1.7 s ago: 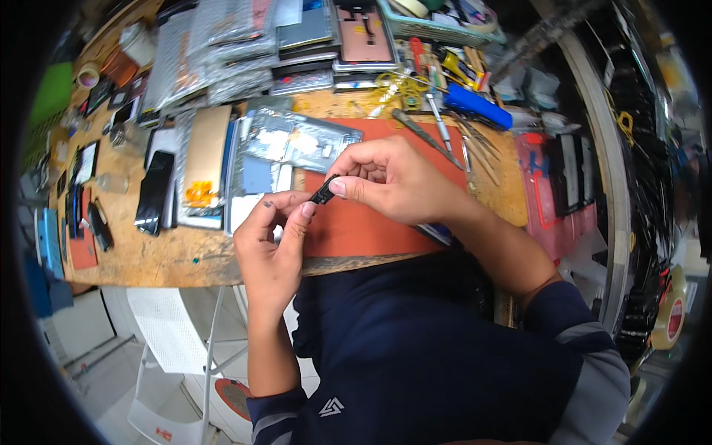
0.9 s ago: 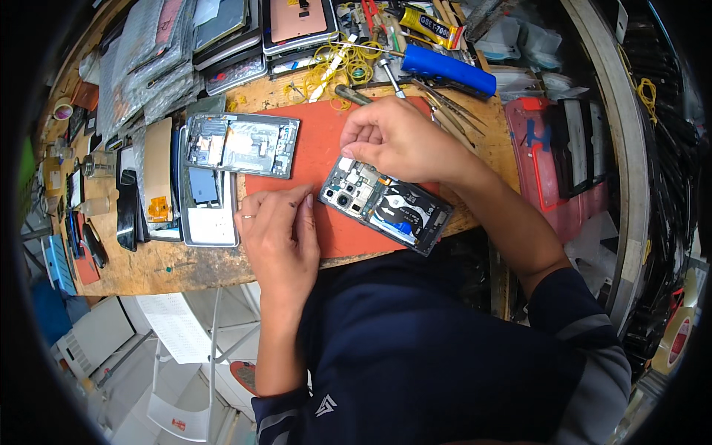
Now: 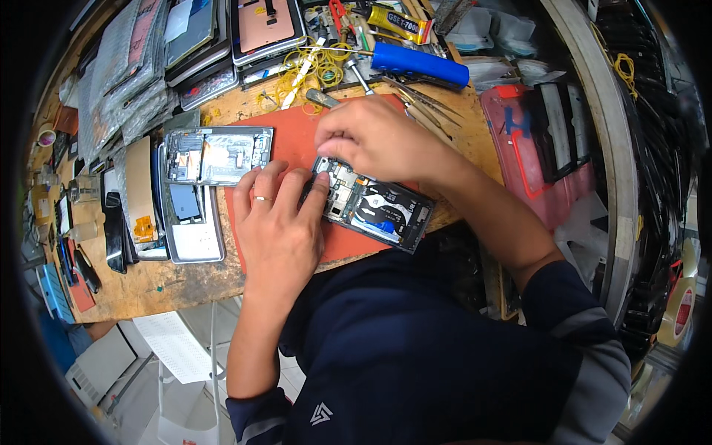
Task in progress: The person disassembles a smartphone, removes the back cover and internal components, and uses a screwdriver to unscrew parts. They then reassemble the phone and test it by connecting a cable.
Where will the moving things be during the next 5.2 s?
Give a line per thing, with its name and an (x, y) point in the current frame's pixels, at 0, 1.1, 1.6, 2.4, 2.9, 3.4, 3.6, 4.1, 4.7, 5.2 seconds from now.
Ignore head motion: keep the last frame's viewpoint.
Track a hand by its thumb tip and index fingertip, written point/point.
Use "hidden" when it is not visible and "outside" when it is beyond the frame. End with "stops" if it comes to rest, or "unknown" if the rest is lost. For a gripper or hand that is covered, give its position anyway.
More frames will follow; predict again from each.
gray precision screwdriver: (359, 77) (359, 77) (359, 77) (371, 87) (407, 124) (398, 136) (400, 134) (396, 145) (367, 176) (366, 159)
left hand: (308, 206)/(321, 179) (310, 208)/(321, 178) (316, 203)/(319, 189) (304, 191)/(320, 167) (302, 188)/(321, 165) (302, 186)/(319, 163) (300, 187)/(318, 163) (304, 187)/(319, 165) (302, 188)/(313, 160) (200, 274)/(197, 246)
right hand: (327, 150)/(327, 145) (363, 170)/(341, 161) (358, 187)/(352, 177) (376, 124)/(389, 115) (360, 149)/(371, 137) (350, 164)/(357, 154) (350, 165)/(358, 153) (349, 163)/(352, 155) (375, 172)/(354, 159) (369, 182)/(344, 172)

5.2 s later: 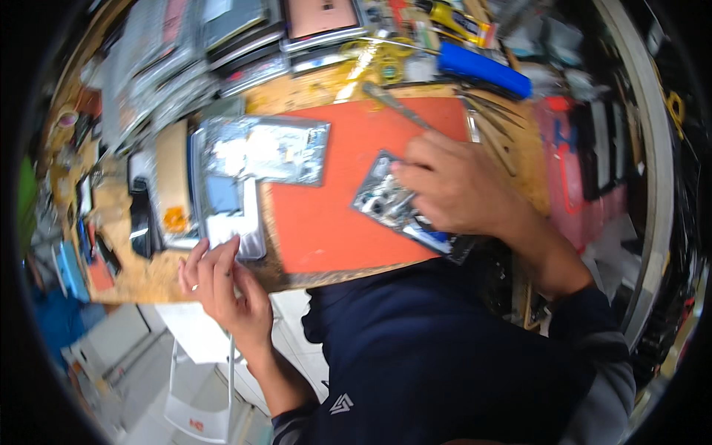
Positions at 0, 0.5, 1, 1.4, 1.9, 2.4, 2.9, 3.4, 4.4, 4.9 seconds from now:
gray precision screwdriver: (440, 166) (458, 139) (401, 62) (407, 64) stops
thin brass screwdriver: (489, 119) (489, 119) (489, 119) (489, 119) (474, 114) (453, 107) (415, 141) (411, 146) hidden hidden
left hand: (235, 267)/(234, 238) (234, 231)/(229, 229) (244, 230)/(238, 226) (238, 226)/(233, 226) (244, 232)/(237, 236) (326, 207)/(322, 192) (352, 177)/(339, 142) (357, 162)/(351, 126) (360, 158)/(363, 135) (227, 226)/(223, 225)
right hand: (423, 185)/(400, 174) (468, 148)/(458, 132) (423, 76)/(418, 66) (496, 66)/(494, 63) (478, 110)/(479, 106) (427, 121)/(437, 95) (391, 147)/(381, 114) (396, 149)/(377, 121) (377, 150)/(366, 139) (406, 151)/(383, 133)

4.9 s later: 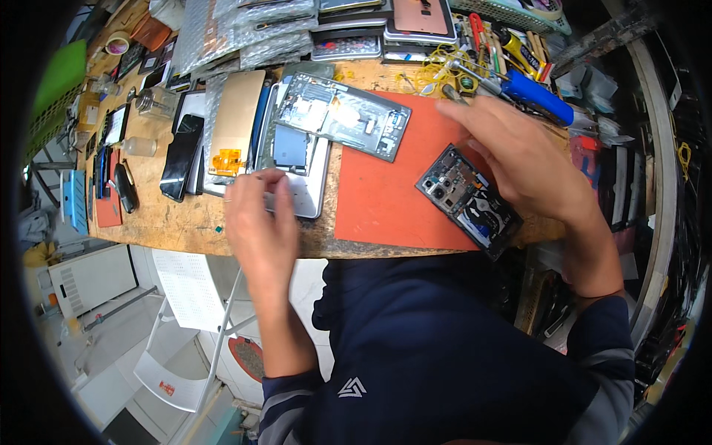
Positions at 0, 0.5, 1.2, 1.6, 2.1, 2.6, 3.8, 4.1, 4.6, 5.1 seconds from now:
left hand: (281, 184)/(277, 182) (297, 179)/(291, 179) (430, 151)/(432, 122) (409, 153)/(412, 126) (401, 158)/(403, 129) (272, 200)/(268, 197) (295, 187)/(290, 187) (287, 173)/(286, 169) (293, 171)/(294, 165) (398, 176)/(402, 151)
right hand: (475, 146)/(460, 127) (478, 138)/(460, 117) (472, 144)/(464, 122) (465, 149)/(446, 127) (456, 156)/(435, 139) (446, 152)/(453, 144) (490, 132)/(480, 110) (485, 121)/(481, 104) (486, 120)/(486, 105) (466, 159)/(468, 143)

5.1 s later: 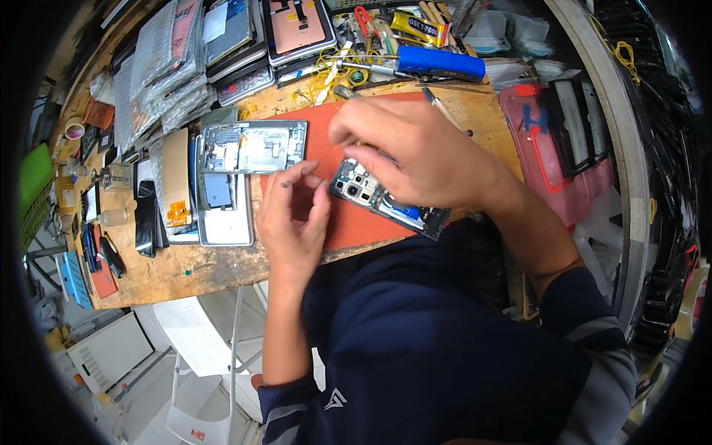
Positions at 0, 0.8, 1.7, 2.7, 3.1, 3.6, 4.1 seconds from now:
left hand: (317, 186)/(309, 163) (335, 177)/(332, 148) (230, 236)/(224, 234) (323, 187)/(306, 153) (323, 185)/(307, 156) (316, 192)/(313, 155) (317, 189)/(318, 155)
right hand: (353, 153)/(344, 138) (353, 159)/(340, 151) (355, 159)/(351, 149) (330, 164)/(303, 147) (333, 172)/(300, 159) (346, 189)/(305, 176) (325, 185)/(318, 166)

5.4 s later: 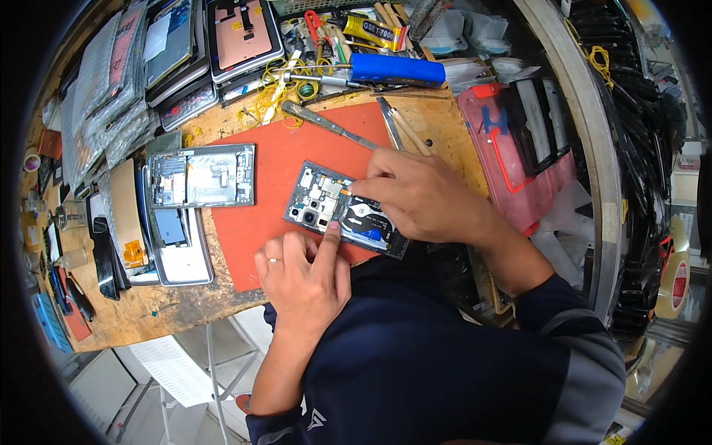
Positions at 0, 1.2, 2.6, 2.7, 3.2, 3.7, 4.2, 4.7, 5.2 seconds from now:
opened smartphone with cameras: (348, 210) (368, 152) (377, 180) (356, 182) (333, 199) (336, 207) (327, 210) (324, 211) (335, 217)
thin brass screwdriver: (358, 191) hidden hidden hidden hidden (362, 186) (355, 190) (345, 186) (349, 174)
wireless charging coil with metal shield: (170, 225) (170, 225) (138, 272) (135, 279) (266, 259) (271, 257) (252, 348) (286, 274) (363, 241)
left hand: (328, 256)/(334, 225) (263, 284)/(261, 271) (140, 291)/(107, 286) (142, 305)/(111, 300) (283, 301)/(265, 285) (245, 247)/(210, 234) (196, 288)/(193, 278) (244, 301)/(237, 270) (318, 224)/(312, 204)
right hand: (384, 200)/(362, 192) (406, 125)/(337, 135) (410, 184)/(354, 152) (376, 214)/(349, 158) (345, 229)/(331, 179) (345, 239)/(335, 189) (336, 241)/(326, 193) (334, 240)/(316, 189) (331, 225)/(323, 200)

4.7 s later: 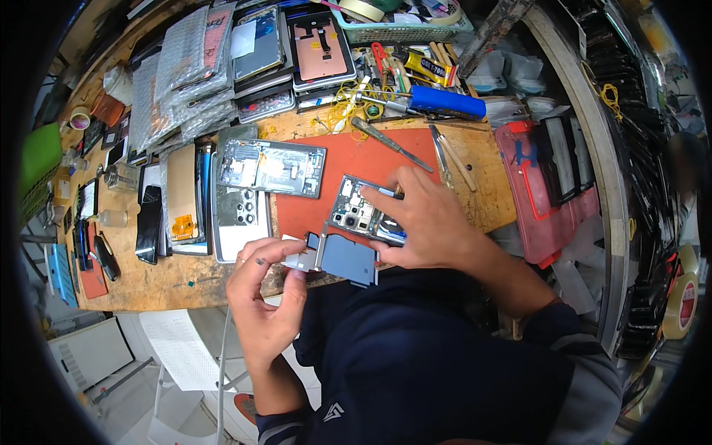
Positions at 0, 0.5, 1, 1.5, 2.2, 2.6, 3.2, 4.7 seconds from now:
thin brass screwdriver: (397, 195) (408, 179) (395, 173) (394, 185) (393, 202) (398, 191) (433, 152) hidden
wireless charging coil with metal shield: (339, 258) (411, 237) (399, 216) (390, 219) (381, 220) (383, 219) (397, 215) (397, 215)
silver phone midframe: (270, 167) (270, 167) (270, 167) (270, 167) (270, 167) (270, 167) (270, 167) (334, 132)
silver phone back cover: (241, 208) (241, 208) (241, 208) (241, 208) (241, 208) (241, 208) (241, 208) (231, 159)
left hand: (295, 278)/(297, 248) (376, 218)/(372, 202) (321, 221)/(319, 223) (366, 254)/(373, 229) (351, 234)/(356, 204) (341, 238)/(358, 205) (322, 238)/(322, 216) (235, 183)/(214, 173)
right hand: (381, 241)/(373, 194) (389, 217)/(383, 199) (375, 196)/(379, 194) (382, 189)/(387, 181) (388, 222)/(384, 209) (395, 214)/(389, 200) (426, 145)/(425, 134) (365, 165)/(357, 117)

